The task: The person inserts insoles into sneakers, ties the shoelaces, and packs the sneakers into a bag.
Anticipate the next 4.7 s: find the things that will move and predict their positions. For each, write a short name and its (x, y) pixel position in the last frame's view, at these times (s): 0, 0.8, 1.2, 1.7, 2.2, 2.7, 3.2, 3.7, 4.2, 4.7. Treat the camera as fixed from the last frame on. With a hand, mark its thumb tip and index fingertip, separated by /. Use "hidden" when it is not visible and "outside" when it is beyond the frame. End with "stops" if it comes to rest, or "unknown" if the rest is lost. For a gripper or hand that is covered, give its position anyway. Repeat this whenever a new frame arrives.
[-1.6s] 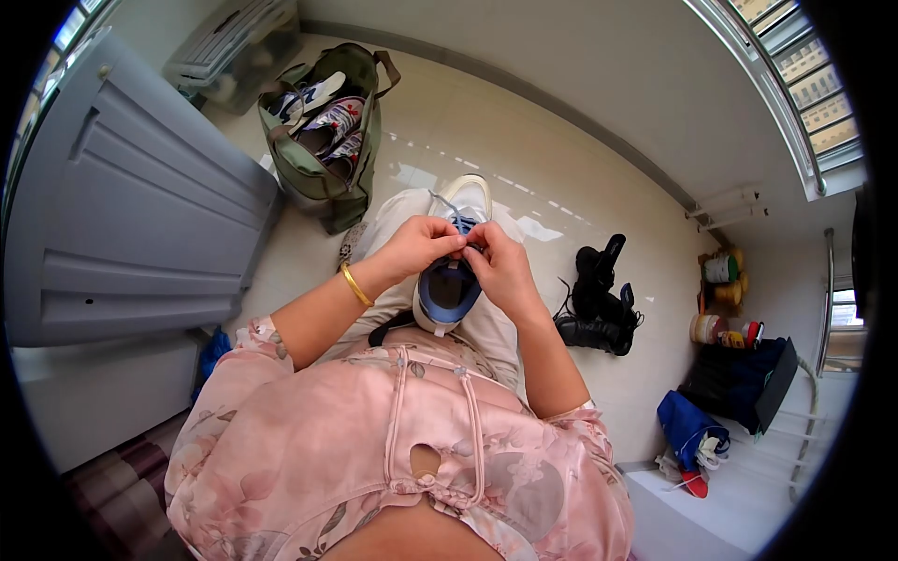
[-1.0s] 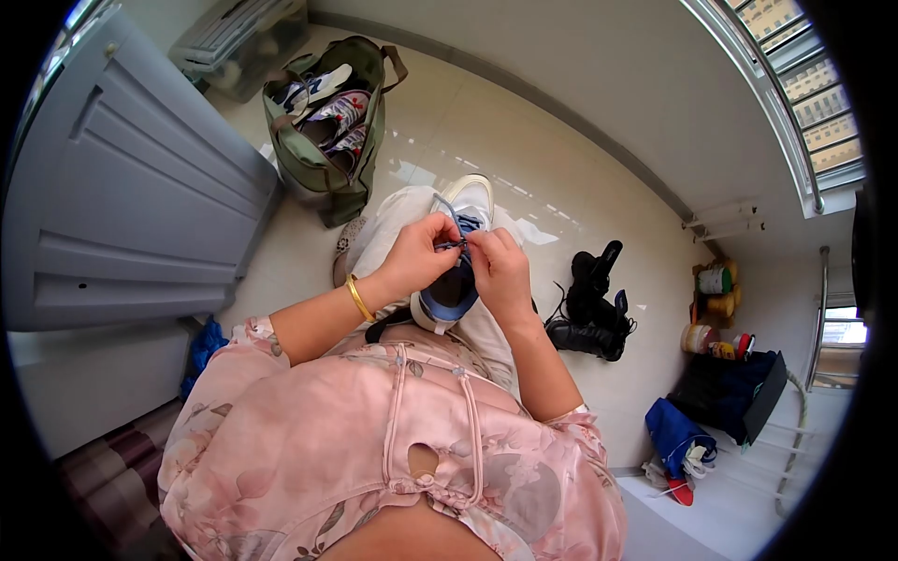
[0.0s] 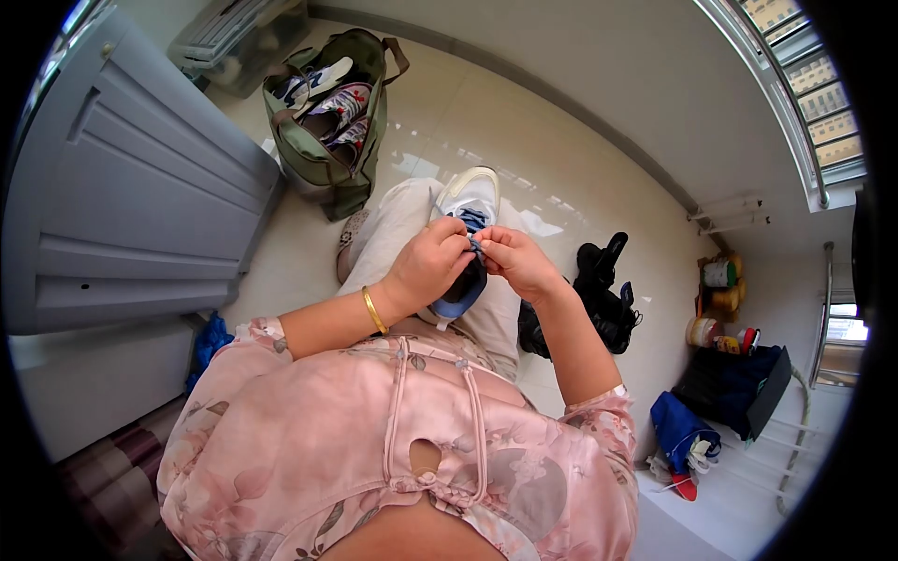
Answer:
white and blue sneaker: (463, 238) (463, 241) (464, 242) (462, 242) (463, 242) (470, 245) (464, 239) (465, 241) (453, 233) (428, 178)
left hand: (466, 256)/(464, 248) (460, 254)/(456, 257) (453, 251)/(447, 262) (438, 267)/(428, 276) (431, 275)/(420, 270) (432, 271)/(408, 275) (454, 257)/(450, 248) (461, 261)/(457, 226) (420, 270)/(431, 249) (387, 214)/(396, 190)
right hand: (479, 243)/(471, 244) (482, 250)/(476, 245) (487, 244)/(483, 237) (492, 236)/(489, 227) (484, 253)/(490, 266) (487, 246)/(509, 263) (464, 247)/(480, 266) (489, 239)/(488, 243) (438, 282)/(471, 226) (418, 233)/(441, 181)

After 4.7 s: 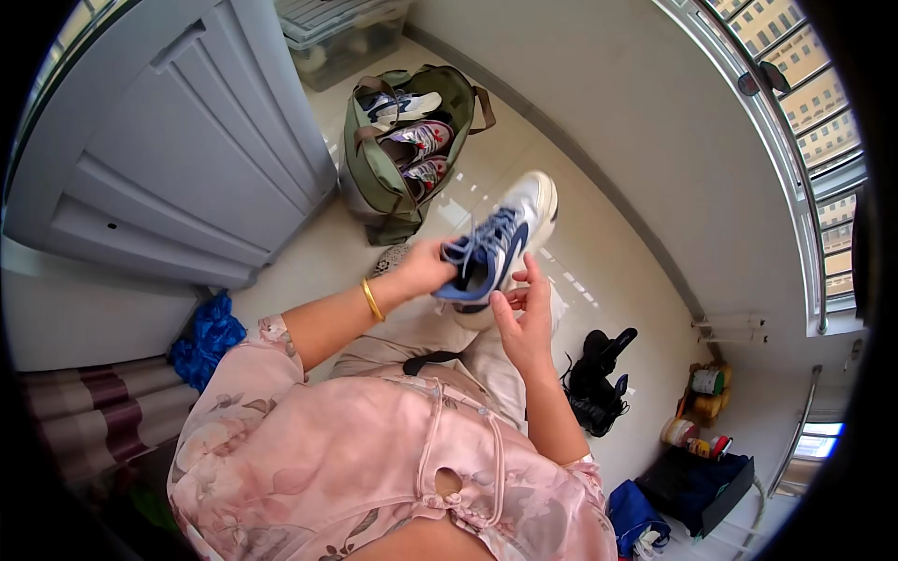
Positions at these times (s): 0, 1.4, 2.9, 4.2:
white and blue sneaker: (498, 245) (425, 136) (540, 170) (532, 288)
green bag with brown handles: (407, 151) (411, 129) (532, 158) (536, 245)
left hand: (456, 270)/(470, 250) (366, 118)/(343, 111) (441, 123)/(452, 129) (469, 168)/(478, 175)
right hand: (491, 302)/(523, 261) (486, 129)/(498, 140) (614, 128)/(616, 136) (539, 318)/(554, 293)

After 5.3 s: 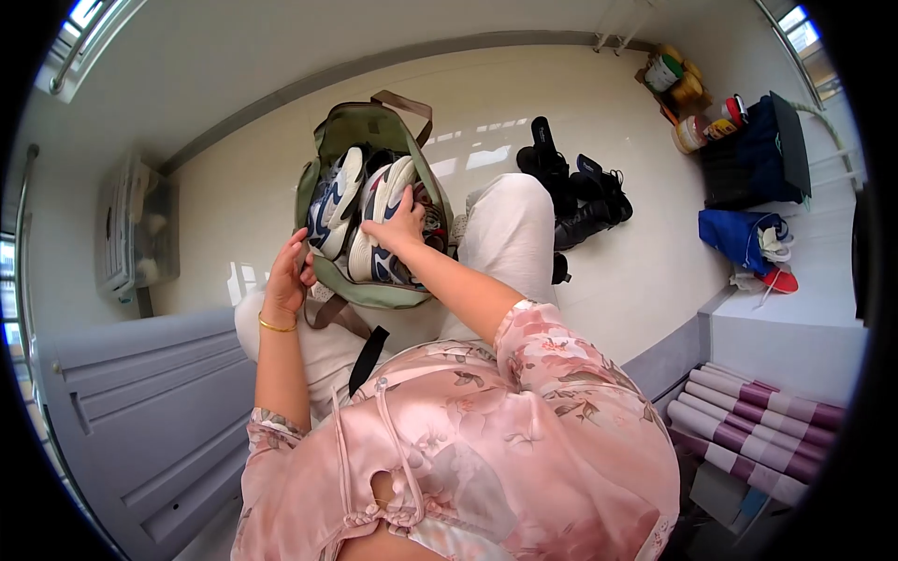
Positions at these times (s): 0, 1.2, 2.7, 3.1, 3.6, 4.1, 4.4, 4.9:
white and blue sneaker: (382, 217) (390, 221) (382, 220) (391, 227) (369, 222) (292, 219) (216, 221) (144, 268)
green bag with brown handles: (372, 205) (381, 203) (372, 201) (351, 202) (334, 202) (271, 200) (215, 196) (156, 242)
left hand: (297, 244)/(306, 230) (291, 257)/(305, 246) (288, 239)/(301, 212) (251, 239)/(266, 206) (235, 240)/(249, 206) (217, 157)/(229, 144) (147, 160)/(159, 149) (115, 185)/(126, 185)
right hand: (367, 228)/(412, 186) (371, 228)/(420, 185) (384, 224)/(421, 187) (391, 203)/(413, 178) (377, 111)/(379, 119) (259, 122)/(265, 130) (186, 122)/(191, 125) (127, 187)/(136, 183)

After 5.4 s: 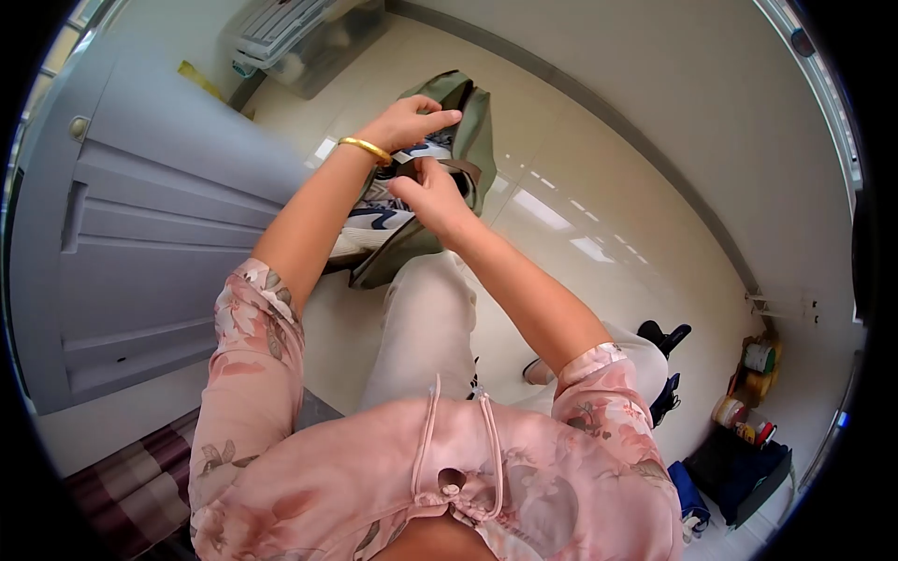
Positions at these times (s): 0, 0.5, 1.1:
white and blue sneaker: (368, 224) (344, 253) (379, 261)
green bag with brown handles: (414, 189) (403, 197) (399, 219)
left hand: (458, 115)/(440, 115) (336, 110)/(340, 128) (361, 292)/(320, 241)
right hand: (392, 180)/(402, 169) (358, 174)/(366, 162) (436, 174)/(439, 172)

